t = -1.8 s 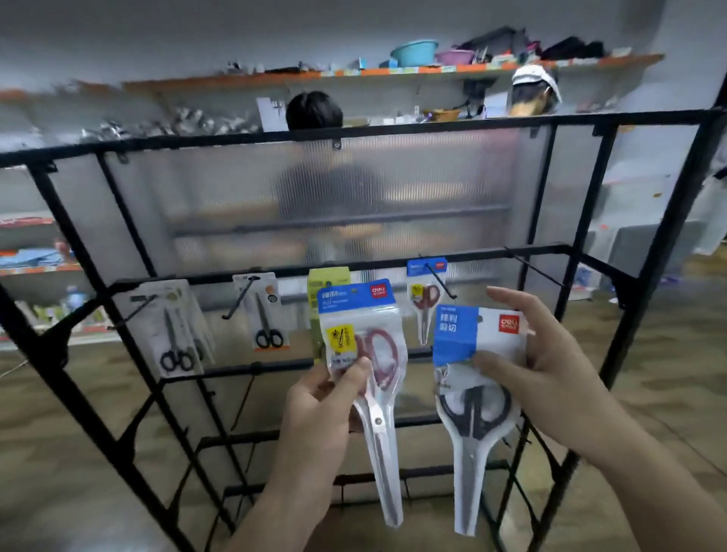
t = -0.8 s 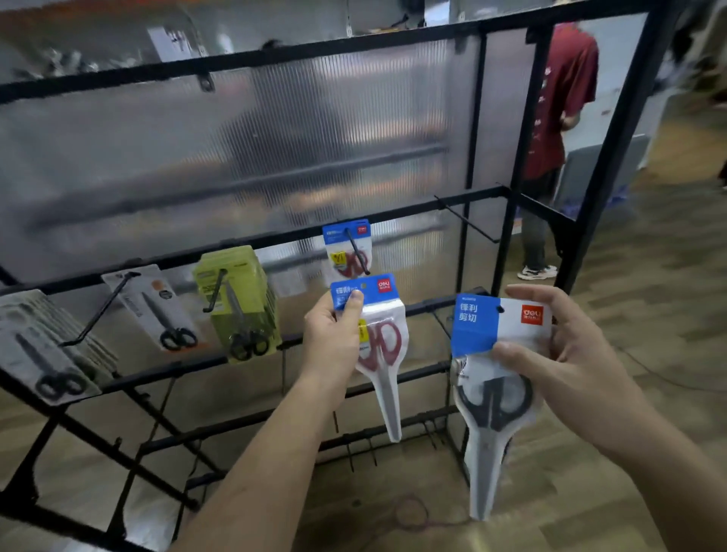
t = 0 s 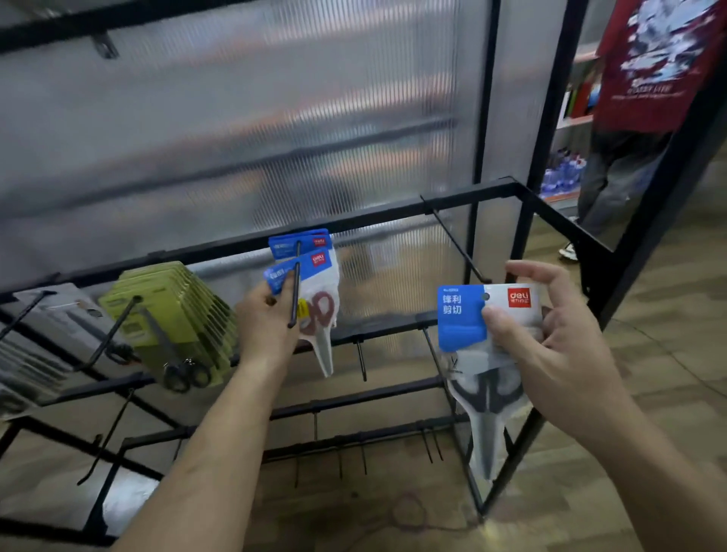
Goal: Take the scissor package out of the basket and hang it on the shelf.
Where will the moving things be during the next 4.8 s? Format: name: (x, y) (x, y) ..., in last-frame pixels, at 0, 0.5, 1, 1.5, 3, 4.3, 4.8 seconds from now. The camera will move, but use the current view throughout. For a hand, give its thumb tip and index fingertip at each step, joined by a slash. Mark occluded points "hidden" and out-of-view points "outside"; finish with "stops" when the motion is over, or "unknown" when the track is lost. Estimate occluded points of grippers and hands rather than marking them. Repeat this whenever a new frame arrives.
red-handled scissors package: (315, 305) (314, 284) stops
black scissors package with blue and white header: (486, 376) (494, 359) (453, 285) (429, 251) stops
left hand: (295, 276)/(305, 297) (320, 294)/(305, 304) (372, 343)/(370, 328) (350, 361)/(352, 338) outside outside outside
right hand: (489, 309)/(500, 274) (498, 286)/(505, 269) (456, 238)/(468, 234) (442, 267)/(452, 263) outside outside outside

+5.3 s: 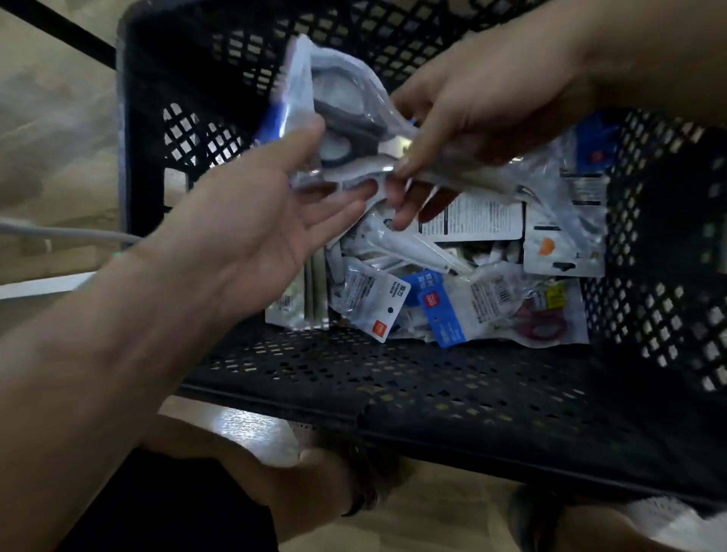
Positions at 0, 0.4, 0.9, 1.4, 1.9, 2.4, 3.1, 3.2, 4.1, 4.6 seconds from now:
black scissors package with blue and white header: (358, 131) (377, 185) (335, 183) (275, 126) (264, 168) (272, 100) hidden hidden hidden hidden
red-handled scissors package: (483, 300) (477, 304) (386, 188) (318, 71) (323, 133) (398, 66) hidden hidden hidden hidden
left hand: (323, 128)/(347, 145) (389, 188)/(388, 147) (343, 178)/(361, 170) (267, 114)/(275, 88) (276, 152)/(286, 142) (275, 81)/(285, 101) unknown
right hand: (396, 193)/(387, 196) (467, 304)/(471, 273) (376, 192)/(383, 218) (337, 118)/(331, 108) (339, 166)/(319, 150) (392, 107)/(374, 88) unknown

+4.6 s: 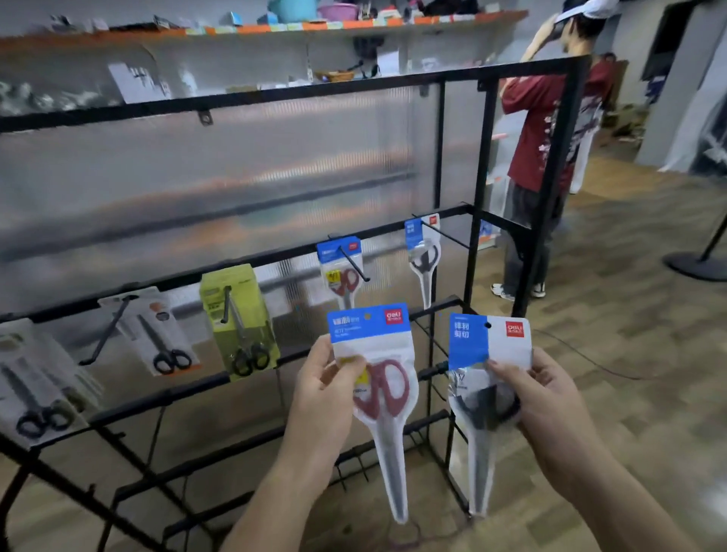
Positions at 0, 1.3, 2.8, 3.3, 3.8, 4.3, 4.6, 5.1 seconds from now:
black scissors package with blue and white header: (486, 398) (479, 284) (427, 256) stops
red-handled scissors package: (381, 389) (355, 322) (348, 284) stops
left hand: (362, 356)/(372, 344) (356, 282)/(359, 285) (369, 293)/(361, 297) (349, 360)/(331, 336) outside/(223, 507) outside/(285, 524) outside/(307, 539) outside
right hand: (492, 360)/(483, 346) (481, 245)/(478, 245) (425, 231)/(427, 248) (403, 349)/(403, 305) outside/(342, 470) outside/(380, 503) outside/(395, 516) outside

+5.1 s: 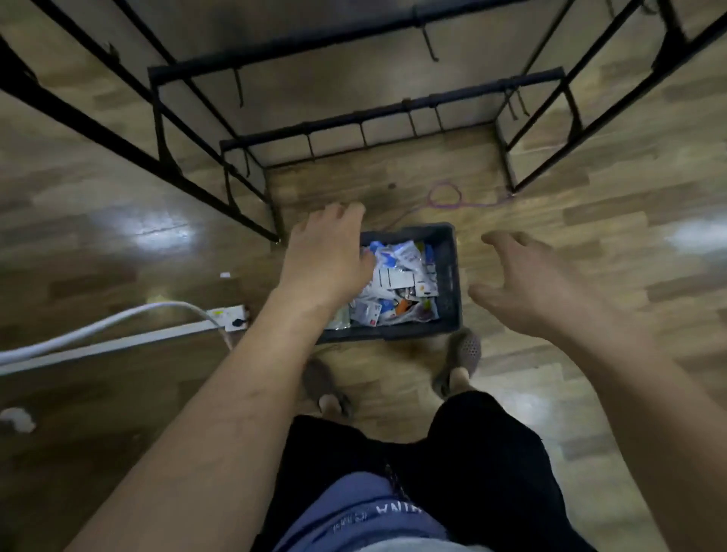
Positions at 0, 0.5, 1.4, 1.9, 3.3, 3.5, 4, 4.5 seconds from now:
red-handled scissors package: hidden (402, 255) (427, 249) hidden hidden hidden hidden outside
left hand: (371, 250)/(359, 213) (370, 270)/(360, 258) (378, 220)/(381, 222) unknown
right hand: (469, 289)/(481, 239) (407, 279)/(413, 263) (415, 256)/(414, 252) unknown

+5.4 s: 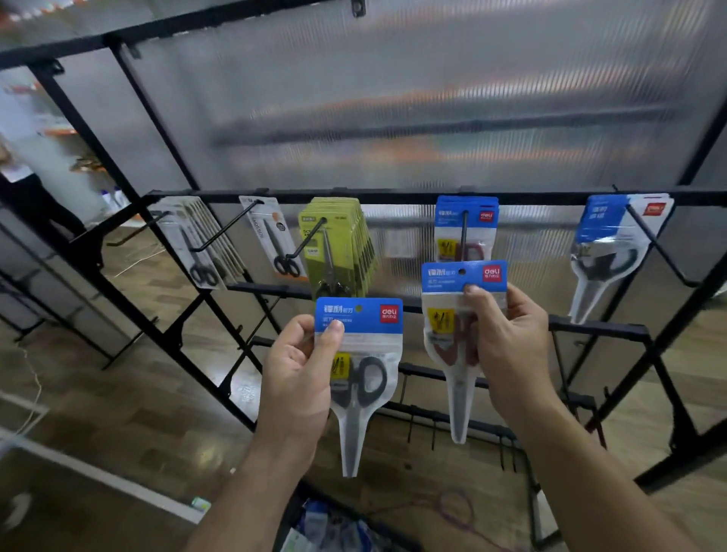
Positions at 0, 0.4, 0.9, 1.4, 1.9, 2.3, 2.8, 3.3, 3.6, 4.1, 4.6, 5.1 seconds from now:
black scissors package with yellow sticker: (359, 376) (376, 368) (356, 369) (245, 399) (177, 409) (208, 406) (248, 369) (249, 371) (254, 360) (277, 315) stops
red-handled scissors package: (461, 336) (461, 298) (464, 262) (460, 254) stops
left hand: (336, 320)/(346, 325) (357, 314)/(367, 317) (339, 316)/(347, 320) (228, 352)/(230, 357) (163, 376)/(165, 374) (197, 369)/(199, 372) (233, 349)/(236, 351) (234, 348)/(235, 348) (243, 337)/(243, 340) (253, 313)/(258, 314) (191, 449)/(207, 420) (191, 502)/(220, 459)
right hand: (472, 287)/(462, 286) (475, 252)/(467, 260) (472, 233)/(485, 240) (353, 357)/(369, 339) (202, 424)/(223, 391) (229, 437)/(247, 409) (213, 433)/(221, 419) (183, 442)/(200, 433) (192, 449)/(206, 436) (220, 472)/(222, 461) (227, 477)/(254, 432) outside/(257, 509)

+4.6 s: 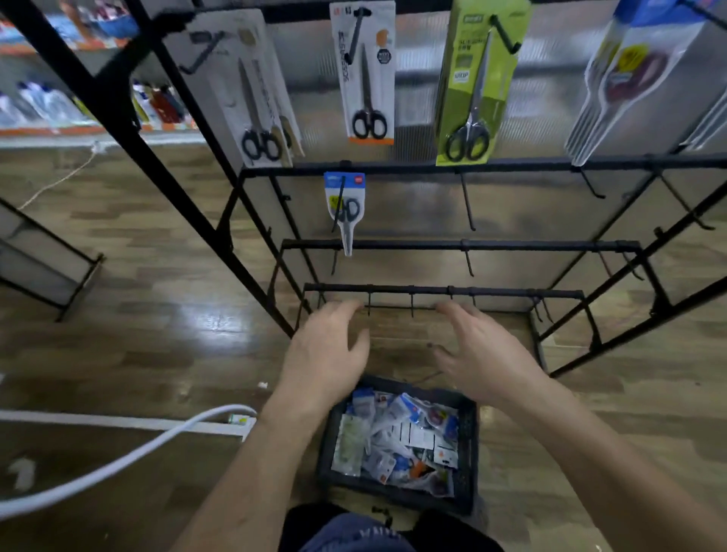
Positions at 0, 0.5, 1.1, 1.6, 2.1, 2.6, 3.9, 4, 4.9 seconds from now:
scissors package with white-backed header: (381, 464) (381, 464) (381, 464) (381, 464) (383, 458) (403, 435) (394, 437) (394, 433) (399, 406)
left hand: (367, 327)/(364, 299) (374, 380)/(381, 337) (386, 439)/(383, 406) (375, 458)/(384, 444) (384, 460)/(389, 451) (402, 430)/(402, 431) (387, 429)/(396, 433) (387, 426)/(396, 430) (394, 394)/(391, 386)
right hand: (429, 342)/(432, 297) (431, 419)/(450, 369) (447, 468)/(456, 430) (405, 468)/(408, 454) (402, 446)/(409, 444) (407, 451)/(407, 451) (414, 423)/(421, 421) (415, 419)/(418, 409) (415, 427)/(410, 421)

